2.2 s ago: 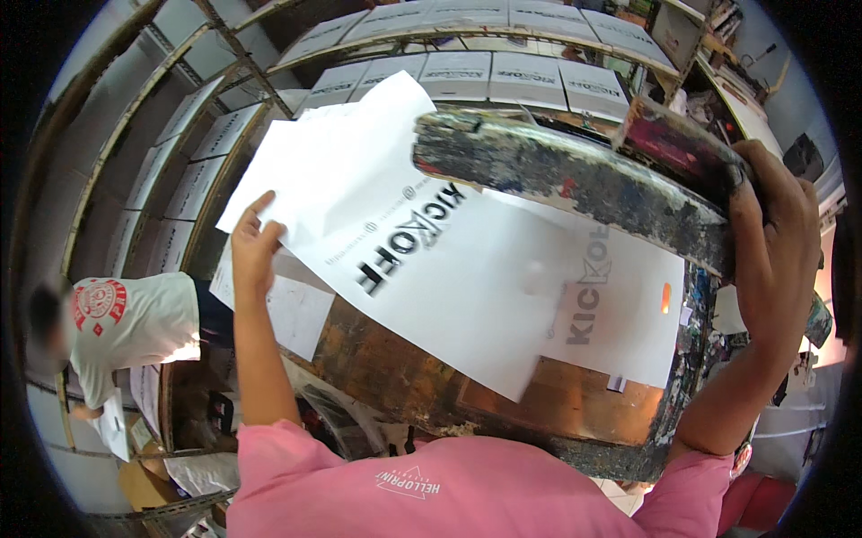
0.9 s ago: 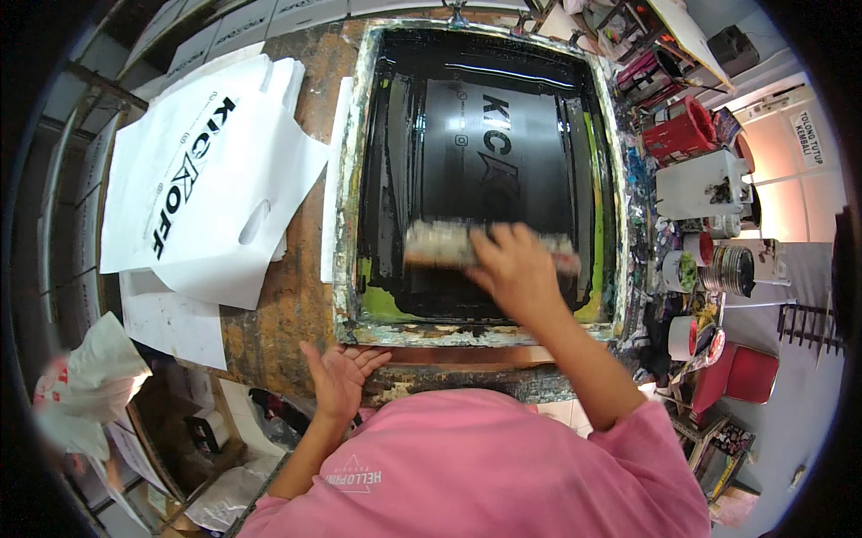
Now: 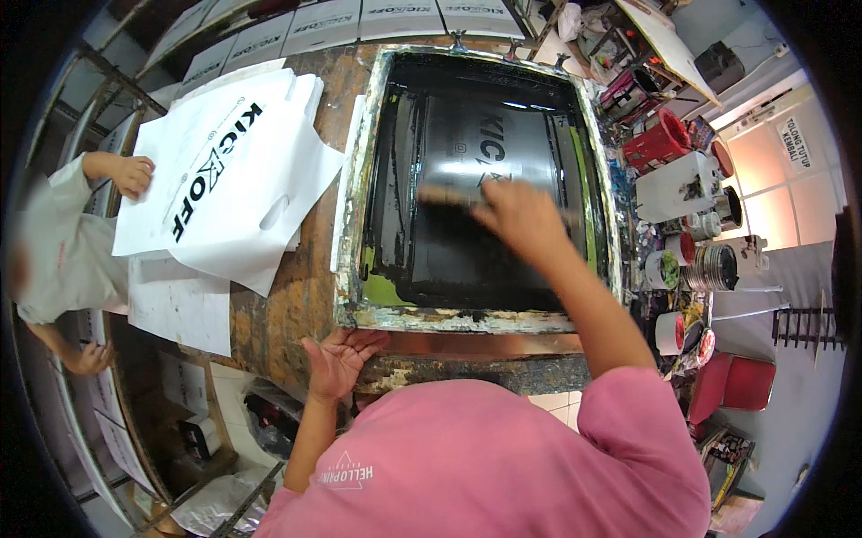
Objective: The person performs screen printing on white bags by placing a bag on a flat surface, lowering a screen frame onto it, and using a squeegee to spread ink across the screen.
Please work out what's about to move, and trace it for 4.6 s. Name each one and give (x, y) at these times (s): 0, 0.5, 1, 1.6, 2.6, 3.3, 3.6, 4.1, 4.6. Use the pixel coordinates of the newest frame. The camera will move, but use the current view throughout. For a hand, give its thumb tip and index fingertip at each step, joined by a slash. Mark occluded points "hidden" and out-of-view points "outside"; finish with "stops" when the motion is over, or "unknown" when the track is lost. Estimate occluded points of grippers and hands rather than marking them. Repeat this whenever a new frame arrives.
ink-stained screen printing frame: (474, 188) (507, 176) (423, 96) (415, 65) (477, 180) (477, 197) (483, 192) (488, 186) (548, 161)
wooden squeegee: (498, 204) (524, 148) (547, 18) outside (514, 186) (485, 154) (487, 86) (502, 252) (551, 110)
white KICKOFF bag: (472, 250) (472, 250) (465, 208) (479, 169) (208, 171) stops
left hand: (297, 341)/(357, 324) (274, 319)/(353, 221) (428, 292)/(369, 244) (394, 199)/(367, 165) (226, 362)/(323, 259) (302, 338)/(352, 340) (295, 354)/(355, 333) (300, 340)/(365, 321) (381, 298)/(378, 216)
right hand: (476, 213)/(492, 196) (569, 174)/(600, 158) (633, 51)/(638, 16) (631, 14)/(650, 15) (534, 216)/(572, 134) (464, 167)/(474, 149) (465, 86)/(475, 82) (477, 263)/(497, 241) (587, 137)/(620, 135)

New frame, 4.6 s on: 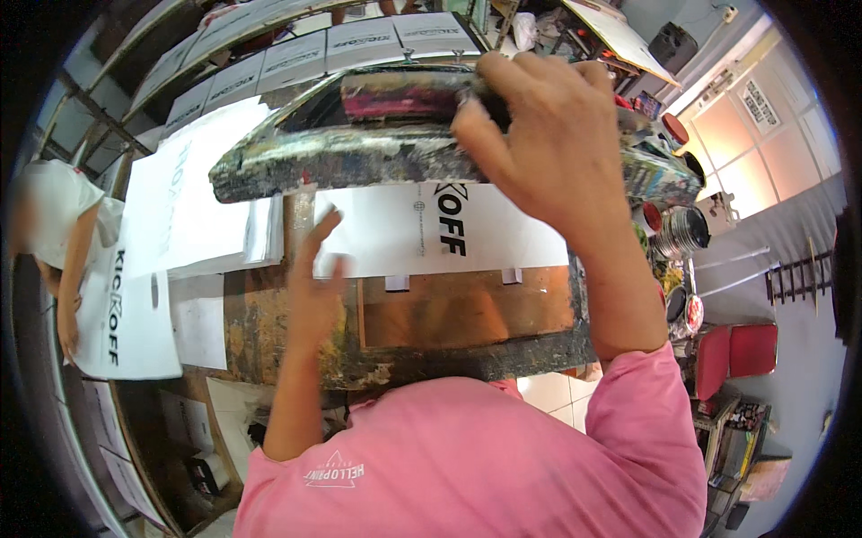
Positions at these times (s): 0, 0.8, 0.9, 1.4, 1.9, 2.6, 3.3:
ink-stained screen printing frame: (444, 134) (348, 86) (350, 82) (357, 90) (399, 131) (436, 201) (435, 192)
wooden squeegee: (438, 97) (432, 5) (438, 3) (441, 22) (437, 101) (442, 196) (446, 155)
white KICKOFF bag: (438, 226) (401, 191) (364, 199) (229, 271) (198, 249) stops
left hand: (345, 282)/(341, 220) (297, 230)/(277, 210) (233, 242)/(216, 222) (126, 258)/(120, 233) (225, 284)/(278, 212) (285, 343)/(342, 343) (281, 355)/(337, 331)
right hand: (467, 108)/(502, 102) (495, 4)/outside (495, 8)/outside (498, 24)/(513, 3) (477, 109)/(502, 28) (430, 214)/(429, 189) (428, 162)/(441, 151)

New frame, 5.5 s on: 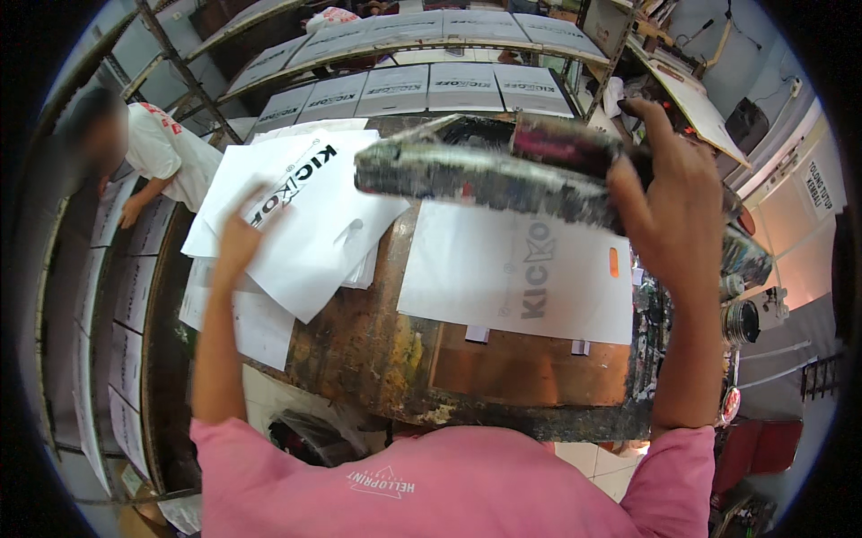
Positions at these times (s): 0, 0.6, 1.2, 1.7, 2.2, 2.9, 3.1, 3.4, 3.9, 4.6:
ink-stained screen printing frame: (532, 175) (523, 260) (523, 257) (529, 258) (553, 228) (478, 140) (486, 151) (497, 154) (525, 245) (521, 267)
wooden squeegee: (586, 148) (524, 339) (531, 161) (541, 331) (564, 184) (581, 91) (585, 98) (584, 114) (547, 323) (533, 194)
white KICKOFF bag: (519, 269) (519, 269) (519, 269) (519, 269) (519, 269) (510, 246) (419, 274) (318, 251) (304, 229) (304, 229)
left hand: (275, 240)/(261, 206) (370, 357)/(410, 373) (350, 382)/(409, 374) (349, 371)/(418, 362) (457, 332)/(426, 278) (415, 265)/(393, 238) (282, 257)/(263, 234) (199, 236)/(193, 220) (342, 368)/(414, 338) (346, 375)/(400, 378)
right hand: (616, 168)/(636, 123) (508, 358)/(513, 326) (513, 169)/(520, 162) (520, 336)/(538, 315) (595, 200)/(613, 183) (642, 114)/(638, 83) (641, 114)/(635, 81) (636, 126)/(643, 92) (541, 339)/(555, 295) (510, 201)/(519, 187)

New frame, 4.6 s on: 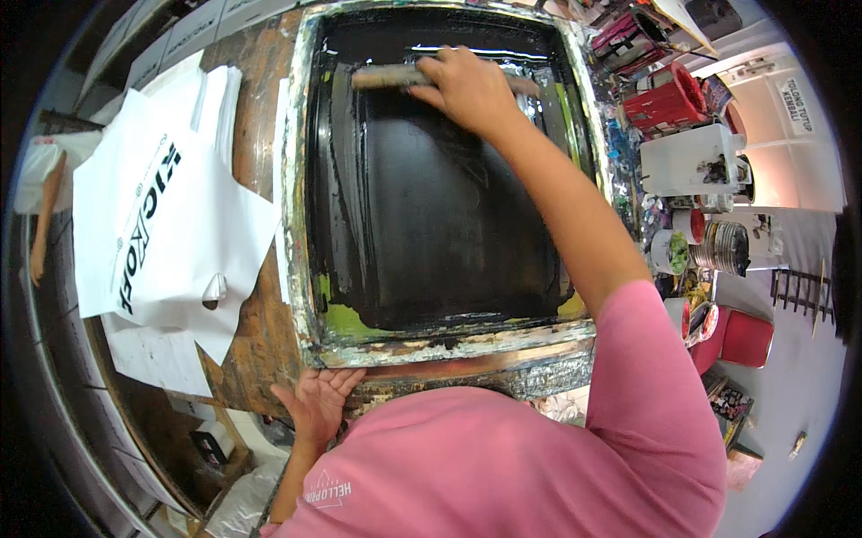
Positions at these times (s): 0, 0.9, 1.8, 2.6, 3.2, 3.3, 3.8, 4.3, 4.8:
ink-stained screen printing frame: (444, 182) (485, 214) outside (281, 48) (444, 203) (453, 181) (442, 175) (442, 172) (470, 206)
wooden squeegee: (447, 79) (513, 349) hidden hidden (494, 326) (483, 335) (455, 150) (453, 51) (502, 341)
white KICKOFF bag: hidden hidden (435, 189) (182, 226) (164, 228) stops
left hand: (266, 386)/(325, 364) (232, 418)/(297, 373) (374, 269)/(309, 225) (77, 301)/(68, 279) (215, 427)/(296, 346) (245, 387)/(323, 338) (263, 377)/(328, 358) (262, 388)/(317, 364) (250, 392)/(311, 358)
right hand: (414, 95)/(426, 73) (479, 357)/(516, 319) unknown

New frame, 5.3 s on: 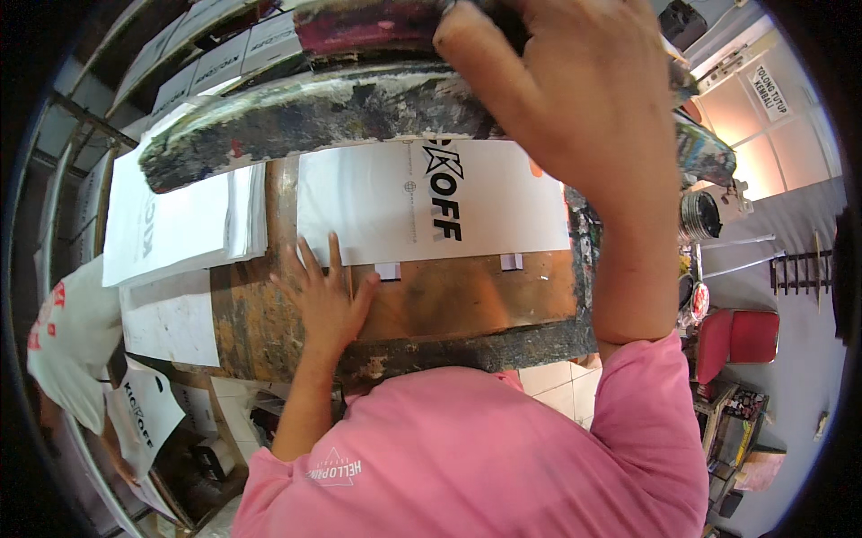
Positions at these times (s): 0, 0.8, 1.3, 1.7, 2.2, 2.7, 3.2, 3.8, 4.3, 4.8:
ink-stained screen printing frame: (418, 108) (322, 35) (319, 52) (329, 60) (341, 68) (345, 65) (334, 61) (333, 71) (336, 70) (345, 74)
wooden squeegee: (411, 27) outside outside outside outside outside outside outside outside outside
white KICKOFF bag: (431, 199) (357, 171) (192, 218) (165, 213) (142, 223) (142, 223) (142, 223) (142, 223) (142, 223) hidden
left hand: (374, 278)/(324, 233) (232, 217)/(208, 191) (98, 252)/(95, 232) (85, 265)/(72, 257) (230, 189)/(227, 184) (236, 169)/(221, 163) (237, 163)/(219, 156) (232, 165)/(216, 160) (229, 162)/(226, 160) (234, 164)/(217, 155)
right hand: (459, 10)/(526, 43) outside outside outside outside outside outside outside outside outside

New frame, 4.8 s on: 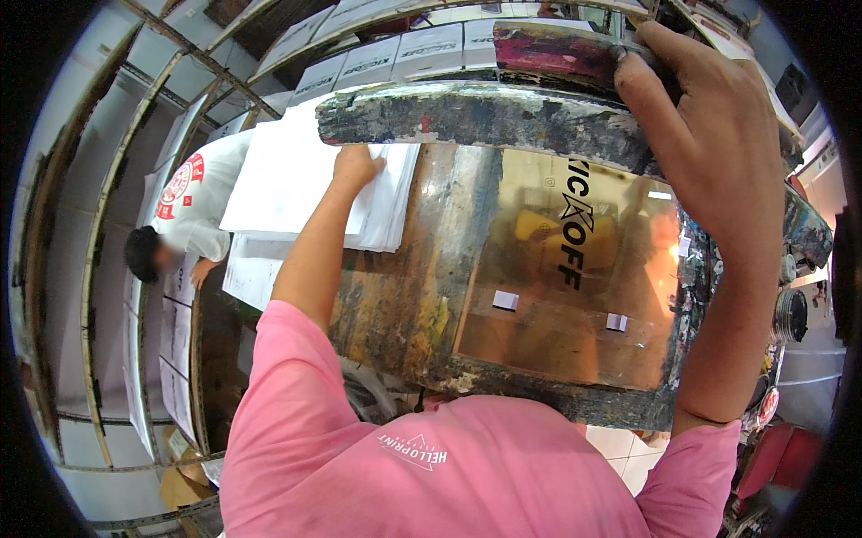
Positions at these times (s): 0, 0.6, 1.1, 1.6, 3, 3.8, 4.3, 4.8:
ink-stained screen printing frame: (519, 124) (516, 120) (529, 125) (518, 123) (559, 80) (550, 73) (561, 75) (569, 76)
bunch of white bags: (296, 179) (297, 181) (278, 167) (297, 182) (568, 219) (575, 222) (567, 222) (564, 222)
left hand: (380, 163)/(365, 150) (375, 159)/(366, 146) (345, 136)/(344, 124) (390, 140)/(385, 141) (663, 229)/(661, 226) (610, 144)/(605, 125) (584, 141)/(575, 119) (587, 151)/(574, 122)
right hand: (630, 68)/(644, 48) (632, 69)/(651, 58) (627, 72)/(651, 56) (645, 50)/(676, 107) (699, 40)/(721, 80) (700, 46)/(715, 64) unknown

